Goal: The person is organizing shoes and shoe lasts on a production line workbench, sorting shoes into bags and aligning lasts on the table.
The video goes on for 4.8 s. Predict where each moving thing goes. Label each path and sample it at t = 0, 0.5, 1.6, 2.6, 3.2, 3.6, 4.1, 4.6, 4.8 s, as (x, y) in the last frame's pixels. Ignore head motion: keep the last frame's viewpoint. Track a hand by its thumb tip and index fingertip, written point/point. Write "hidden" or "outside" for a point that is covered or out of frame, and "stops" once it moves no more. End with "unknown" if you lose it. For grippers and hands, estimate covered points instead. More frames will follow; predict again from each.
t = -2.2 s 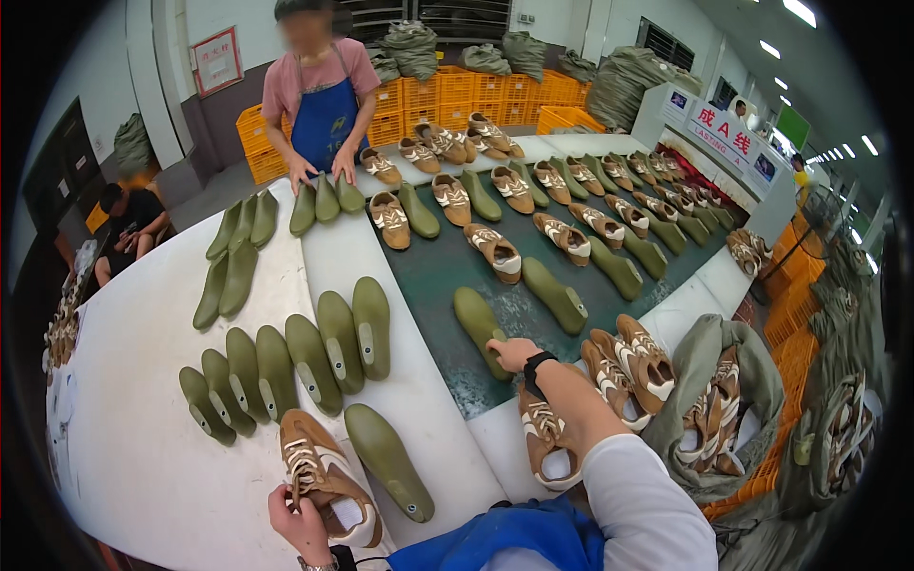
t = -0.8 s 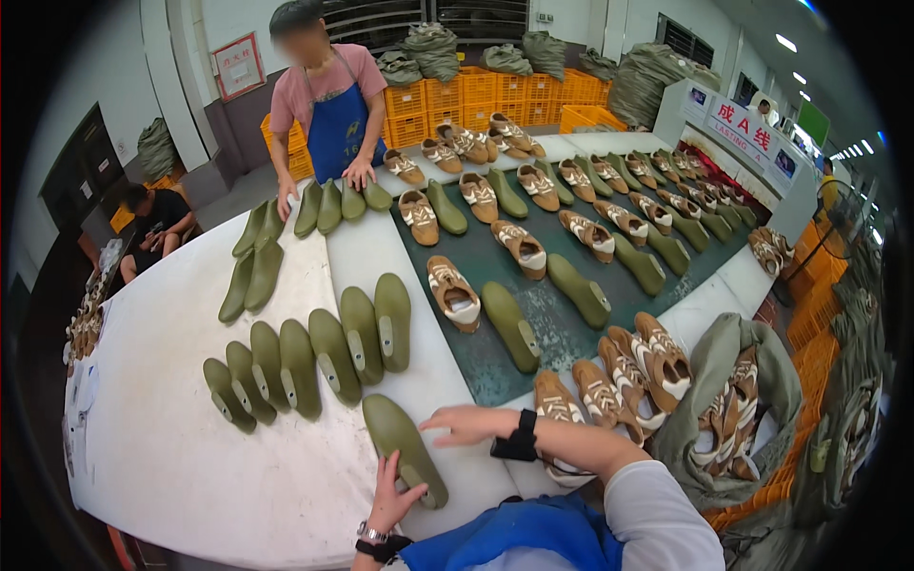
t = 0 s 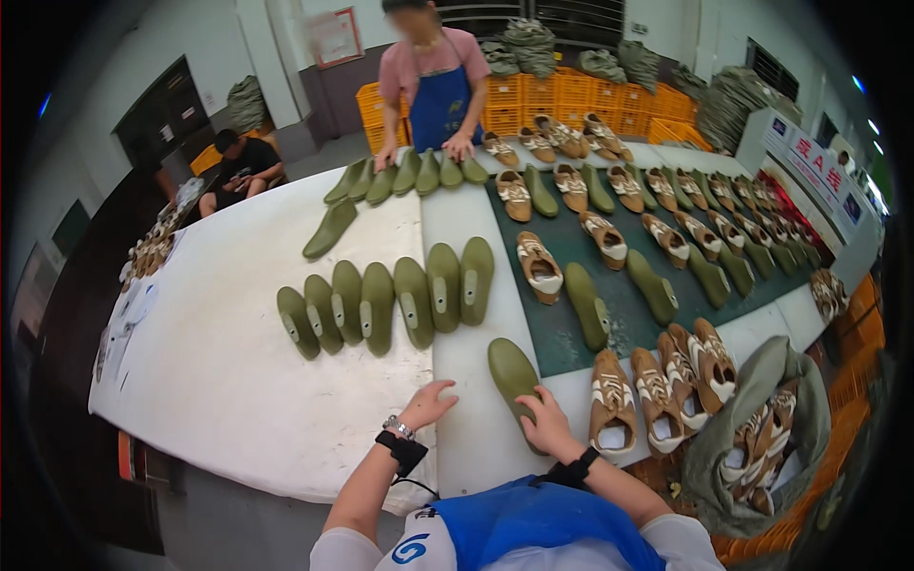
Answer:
green shoe last: (517, 388) (519, 385) (518, 368) (534, 368) (542, 366) stops
bunch of three green shoe lasts: (444, 287) (443, 287) (444, 281) (451, 398) (468, 385) stops
left hand: (455, 399)/(452, 383) (444, 309)/(422, 283) (469, 287)/(449, 291) (401, 412)/(382, 385) (406, 422)/(385, 398) (406, 418)/(388, 402) (487, 405)/(459, 382) (670, 391)/(669, 371) (677, 388)/(681, 373)
right hand: (525, 419)/(520, 401) (524, 421)/(520, 403) (521, 411)/(519, 392) (511, 401)/(517, 369) (641, 397)/(656, 382) (676, 399)/(681, 386) (780, 417)/(786, 426) (780, 418)/(776, 410) (771, 422)/(769, 412)

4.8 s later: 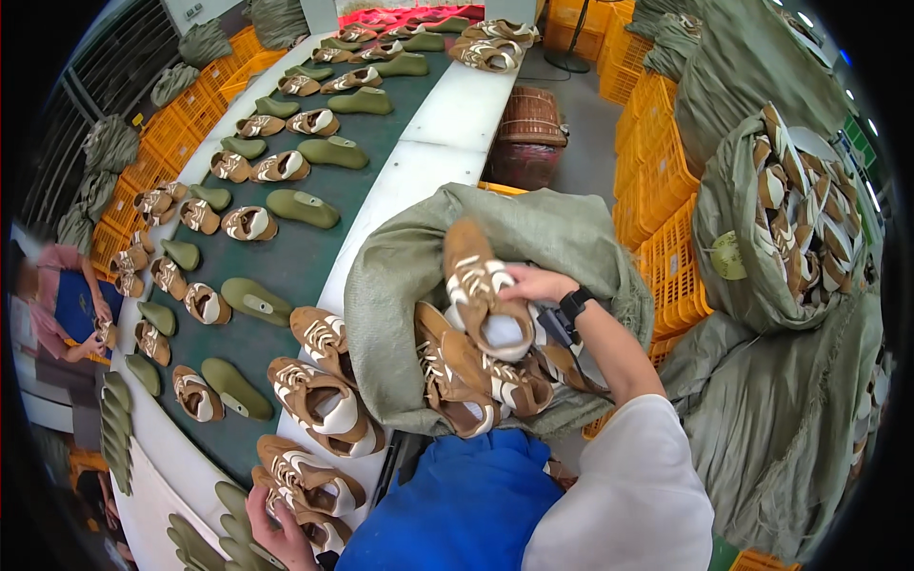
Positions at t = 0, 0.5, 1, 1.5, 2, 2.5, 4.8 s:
brown and white sneaker: (486, 290) (481, 290) (481, 290) (481, 290) (481, 290) (481, 290) (458, 330)
left hand: (275, 505)/(264, 490) (304, 484)/(296, 467) (310, 481)/(304, 467) (327, 481)/(319, 465) (332, 485)/(324, 472) (341, 486)/(332, 473) (475, 400)/(504, 373)
right hand: (497, 297)/(487, 279) (548, 224)/(554, 221) (531, 320)/(547, 323) (488, 260)/(494, 244) (524, 217)/(529, 211) (558, 217)/(557, 215) (530, 319)/(536, 324)

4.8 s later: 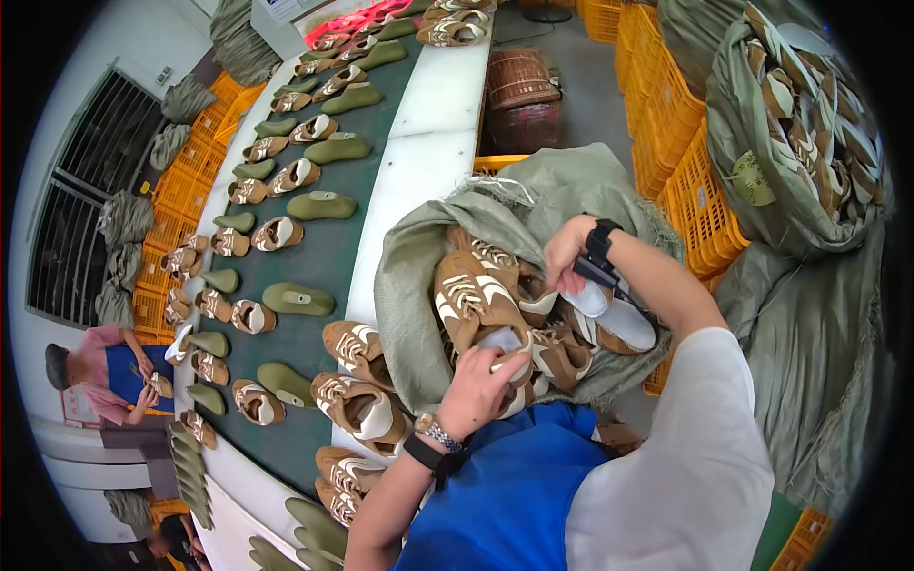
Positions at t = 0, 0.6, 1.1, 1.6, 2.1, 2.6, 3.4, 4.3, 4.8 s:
brown and white sneaker: hidden hidden hidden (578, 196) (468, 341) (547, 310) (529, 287) hidden hidden
brown and white sneaker: hidden hidden hidden hidden hidden hidden hidden (463, 259) (379, 373)
green woven sack of shoes: (526, 283) (526, 283) (526, 283) (531, 286) (523, 314) (523, 314) (513, 285) (537, 283) (537, 283)
left hand: (503, 384)/(526, 353) (496, 380)/(487, 331) (433, 417)/(421, 391) (437, 435)/(428, 411) (409, 364)/(356, 316) (432, 396)/(417, 370) (431, 404)/(423, 385) (458, 374)/(402, 323) (375, 418)/(341, 378)
right hand: (553, 287)/(561, 292) (526, 242)/(533, 249) (583, 202)/(588, 196) (591, 161)/(586, 152) (634, 257)/(580, 220) (581, 357)/(584, 336) (551, 195)/(550, 193) (499, 239)/(478, 211) (365, 255)/(350, 248)

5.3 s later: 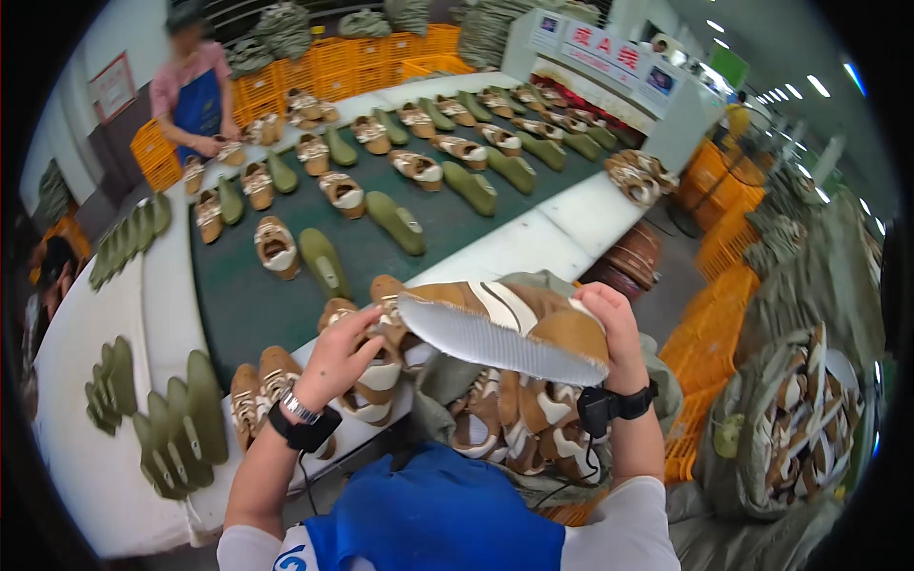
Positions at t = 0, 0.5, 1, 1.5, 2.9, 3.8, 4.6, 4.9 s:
green shoe last: (207, 405) (207, 405) (207, 405) (209, 397) (290, 286) stops
brown and white sneaker: (504, 328) (444, 352) (299, 363) (145, 461) (182, 377) (244, 265) stops
left hand: (380, 345)/(380, 312) (393, 318)/(412, 338) (244, 414)/(281, 397) (143, 477)/(135, 461) (144, 392)/(161, 381) (175, 468)/(157, 456) (167, 459)/(156, 449) (164, 460)/(154, 450)
right hand: (585, 296)/(574, 297) (464, 452)/(482, 450) (284, 461)/(288, 458) (205, 456)/(202, 430) (168, 420)/(163, 403) (206, 425)/(193, 413) (264, 469)/(263, 453) (363, 411)/(367, 393)

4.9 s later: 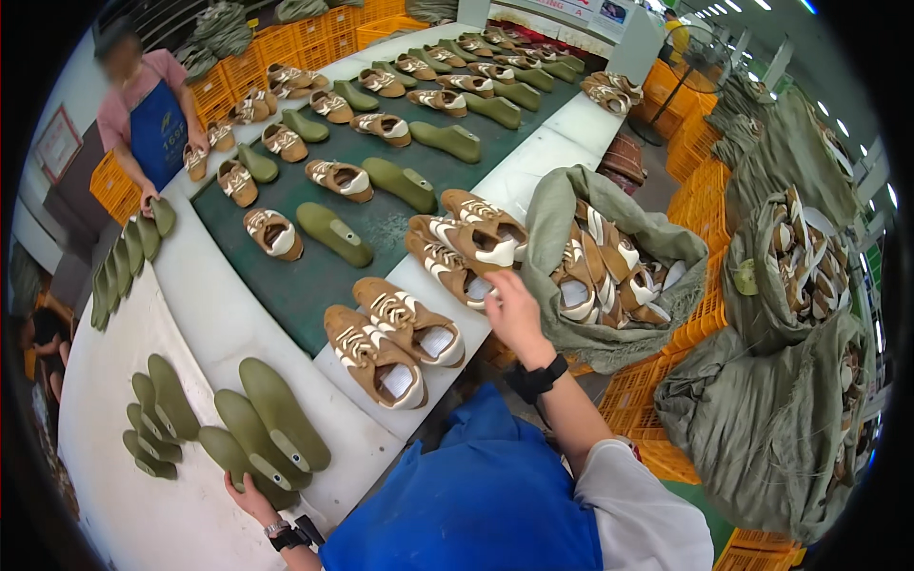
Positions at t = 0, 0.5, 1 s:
left hand: (244, 476)/(228, 470) (309, 363)/(298, 342) (543, 317)/(550, 295)
right hand: (490, 295)/(491, 275) (626, 262)/(628, 254) (625, 245)/(625, 259)

